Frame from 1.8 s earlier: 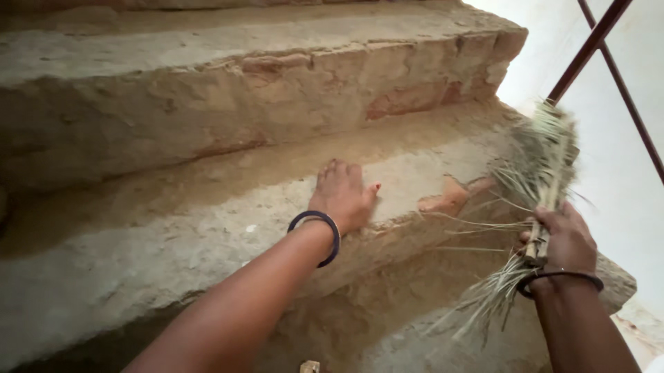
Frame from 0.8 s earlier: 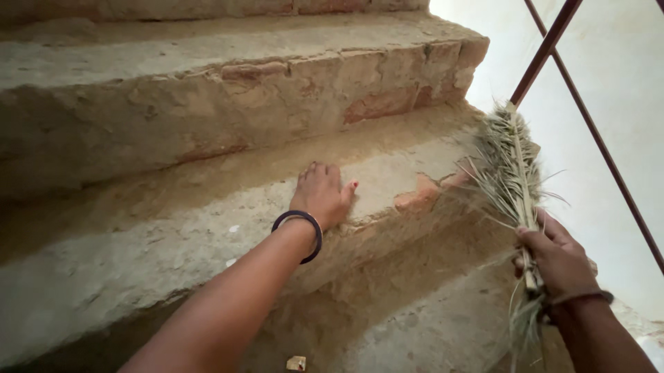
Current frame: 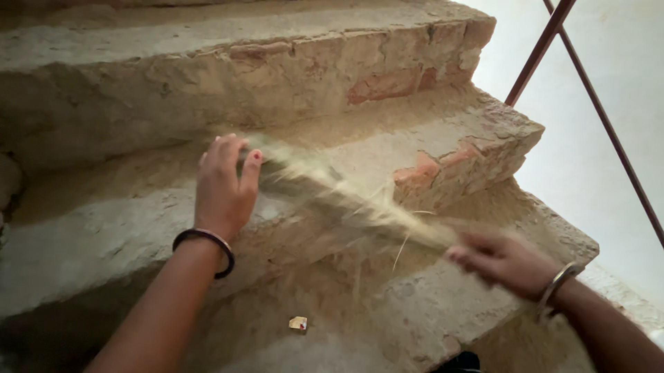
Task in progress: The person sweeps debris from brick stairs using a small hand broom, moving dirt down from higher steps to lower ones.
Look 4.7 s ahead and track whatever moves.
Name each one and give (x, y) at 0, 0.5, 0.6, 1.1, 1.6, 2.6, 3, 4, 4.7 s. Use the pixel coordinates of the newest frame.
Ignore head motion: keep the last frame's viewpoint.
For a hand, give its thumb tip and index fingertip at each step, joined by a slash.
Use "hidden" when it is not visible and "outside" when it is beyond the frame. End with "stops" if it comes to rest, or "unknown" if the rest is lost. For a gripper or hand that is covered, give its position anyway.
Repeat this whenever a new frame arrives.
dried palm-leaf hand broom: (348, 199) (506, 156) (451, 172) (525, 97) (327, 13) (275, 42) (197, 29) (267, 29) (444, 29)
left hand: (255, 154)/(244, 143) (315, 185)/(304, 172) (318, 187)/(306, 175) (404, 189)/(388, 180) (381, 107)/(365, 94) (253, 69)/(232, 59) (246, 94)/(217, 60) (231, 96)/(207, 46) (274, 102)/(243, 47)
right hand: (451, 253)/(447, 243) (581, 233)/(596, 226) (560, 245)/(576, 238) (548, 200)/(551, 182) (448, 197)/(453, 147) (356, 96)/(347, 53) (313, 76)/(298, 51) (358, 64)/(350, 34) (519, 74)/(520, 61)

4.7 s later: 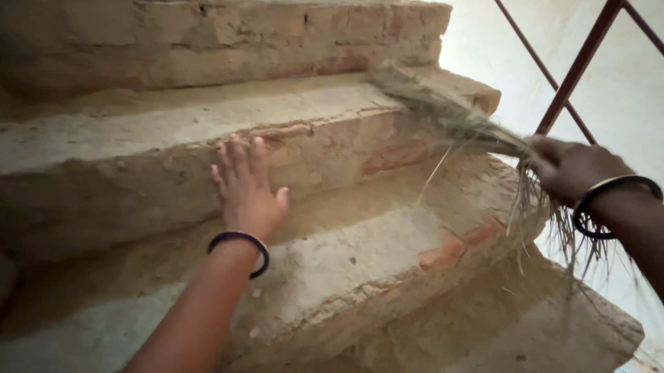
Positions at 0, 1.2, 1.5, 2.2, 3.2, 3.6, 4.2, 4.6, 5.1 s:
dried palm-leaf hand broom: (456, 116) (197, 357) outside (484, 285) (589, 299) (572, 312) outside outside outside
left hand: (284, 190)/(255, 139) (99, 365)/(99, 361) outside/(88, 369) (331, 301)/(317, 288) (332, 299)/(319, 288) (339, 292)/(326, 279) (432, 272)/(412, 250) (429, 277)/(408, 250) (430, 278)/(409, 251)
right hand: (541, 164)/(539, 148) outside/(380, 368) outside outside/(582, 367) outside outside outside outside outside

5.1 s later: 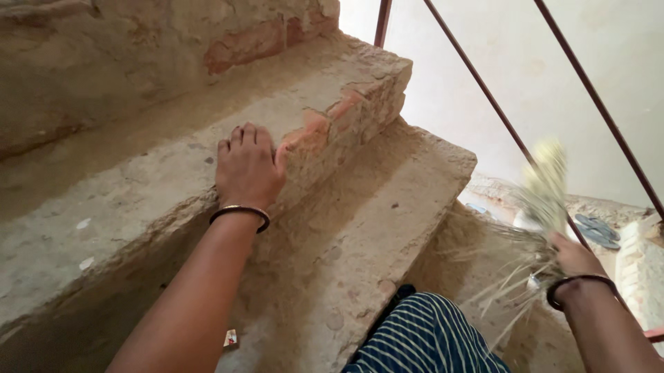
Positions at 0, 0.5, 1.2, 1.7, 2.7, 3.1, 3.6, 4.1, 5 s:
dried palm-leaf hand broom: (545, 197) (543, 194) (551, 198) (554, 202) (519, 157) (608, 163) (584, 175) (570, 147) (369, 110)
left hand: (285, 148)/(259, 128) (285, 145)/(258, 128) (320, 153)/(309, 135) (405, 241)/(398, 222) (395, 251)/(389, 226) (392, 251)/(388, 224) (393, 250)/(388, 226) (389, 228)/(384, 198) (185, 189)/(172, 175)
right hand: (554, 229)/(547, 231) (558, 243)/(553, 249) (543, 220)/(533, 227) (562, 243)/(556, 246) (544, 224)/(535, 215) (602, 226)/(583, 224) (553, 225)/(549, 228) (552, 225)/(557, 211) (428, 168)/(434, 156)

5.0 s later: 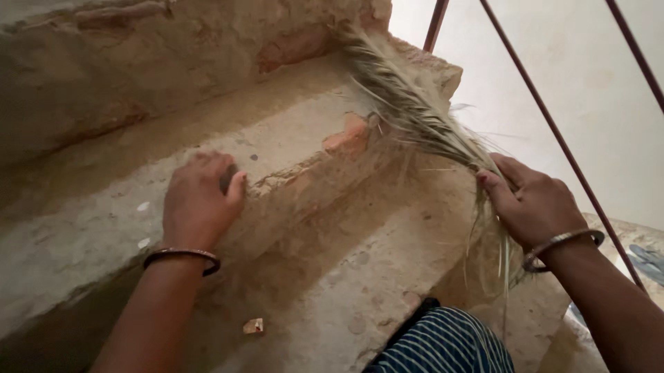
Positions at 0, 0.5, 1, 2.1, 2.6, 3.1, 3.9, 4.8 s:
dried palm-leaf hand broom: (420, 114) (453, 117) (411, 132) (355, 148) (365, 144) (452, 94) (325, 175) outside
left hand: (239, 174)/(228, 161) (266, 172)/(248, 153) (273, 173)/(253, 154) (261, 169)/(240, 161) (263, 169)/(239, 170) (258, 156)/(234, 166) (137, 290)/(133, 293) outside
right hand: (478, 177)/(483, 166) (503, 179)/(513, 176) (494, 201)/(510, 190) (473, 228)/(478, 206) (455, 207)/(463, 195) (478, 165)/(482, 165) (443, 235)/(434, 210) outside/(426, 345)

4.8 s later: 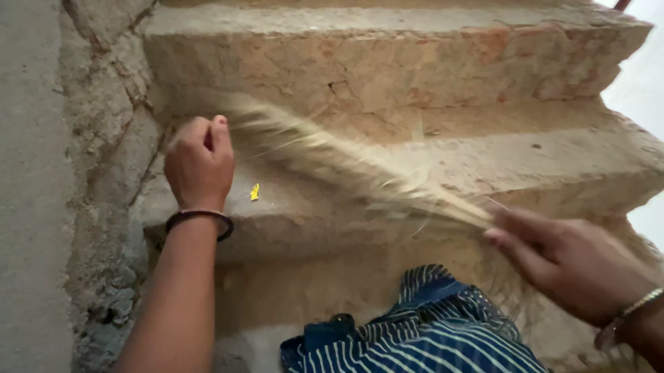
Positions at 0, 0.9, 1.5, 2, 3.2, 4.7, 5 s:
dried palm-leaf hand broom: (358, 171) (400, 200) (551, 208) (462, 226) outside (571, 206) (577, 187)
left hand: (220, 118)/(214, 139) (323, 149)/(297, 129) (382, 168)/(355, 143) (397, 176)/(370, 156) (400, 184)/(374, 168) (522, 235)/(521, 249) (518, 248)/(518, 228)
right hand: (484, 237)/(483, 216) (516, 281)/(517, 251) outside (599, 371)/(567, 314) outside (576, 277)/(558, 246) outside

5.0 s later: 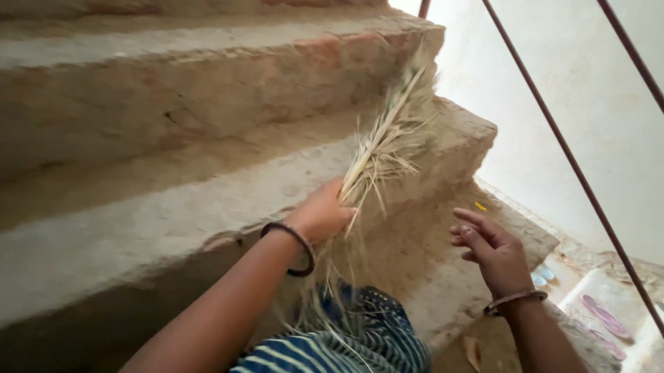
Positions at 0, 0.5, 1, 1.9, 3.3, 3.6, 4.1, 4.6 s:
dried palm-leaf hand broom: (382, 145) (370, 84) (392, 117) (394, 96) (422, 132) (378, 159) (413, 138) (419, 146)
left hand: (357, 209)/(356, 192) (321, 144)/(305, 128) (337, 142)/(331, 129) (335, 128)/(327, 128) (356, 129)/(348, 133) (305, 155)/(282, 140) (307, 156)/(280, 148) (309, 159)/(277, 142)
right hand: (466, 226)/(459, 210) (521, 193)/(517, 168) (548, 183)/(536, 162) (528, 188)/(517, 172) (421, 174)/(439, 144) (445, 226)/(427, 182) (468, 191)/(468, 170) (479, 196)/(472, 170)

